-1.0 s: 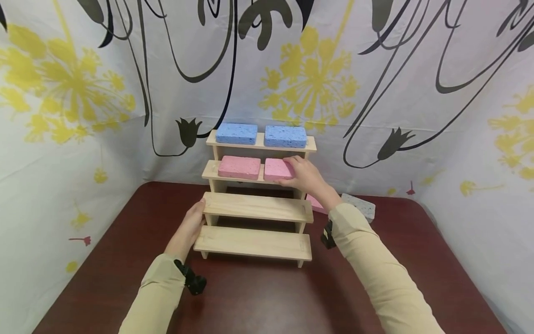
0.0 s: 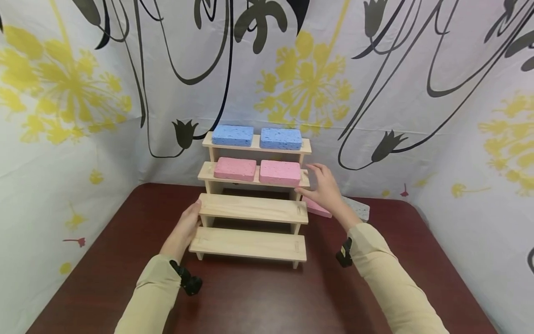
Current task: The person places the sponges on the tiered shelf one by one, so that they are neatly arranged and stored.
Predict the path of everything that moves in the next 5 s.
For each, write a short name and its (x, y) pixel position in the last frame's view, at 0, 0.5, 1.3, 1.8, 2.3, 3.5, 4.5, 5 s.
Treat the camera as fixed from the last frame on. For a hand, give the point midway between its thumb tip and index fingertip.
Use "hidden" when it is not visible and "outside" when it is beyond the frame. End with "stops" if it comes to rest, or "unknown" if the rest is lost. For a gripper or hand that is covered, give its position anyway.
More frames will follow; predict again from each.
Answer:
pink sponge: (317, 205) (317, 205) (317, 201) (313, 202) (317, 199) (335, 201) (326, 207) (294, 208)
right hand: (306, 178) (319, 186) (323, 203) (323, 205) (327, 203) (345, 205) (334, 209) (301, 210)

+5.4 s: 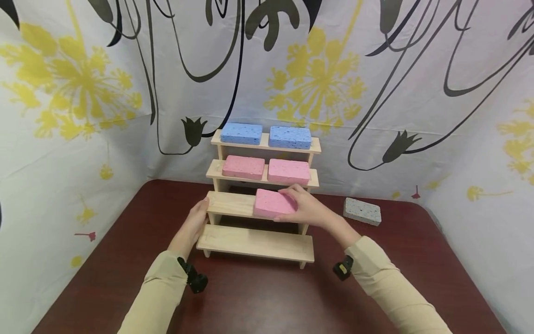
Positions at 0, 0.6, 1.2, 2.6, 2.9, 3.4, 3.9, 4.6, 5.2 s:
pink sponge: (275, 204) (240, 199) stops
gray speckled sponge: (362, 211) (362, 211) (362, 211) (362, 211) (362, 211) (358, 210) (358, 211) (352, 217) (350, 215)
right hand: (282, 206) (246, 200) (246, 201) (329, 206) (346, 208) (363, 212) (366, 211) (361, 220) (358, 216)

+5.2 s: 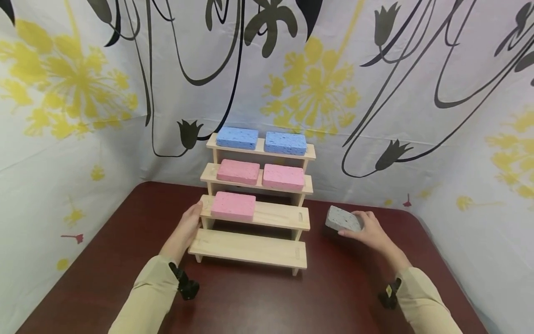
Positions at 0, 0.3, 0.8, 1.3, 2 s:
gray speckled sponge: (344, 221) (339, 216) (321, 214) (290, 214) (280, 211)
right hand: (351, 222) (344, 218) (326, 216) (298, 217) (286, 214)

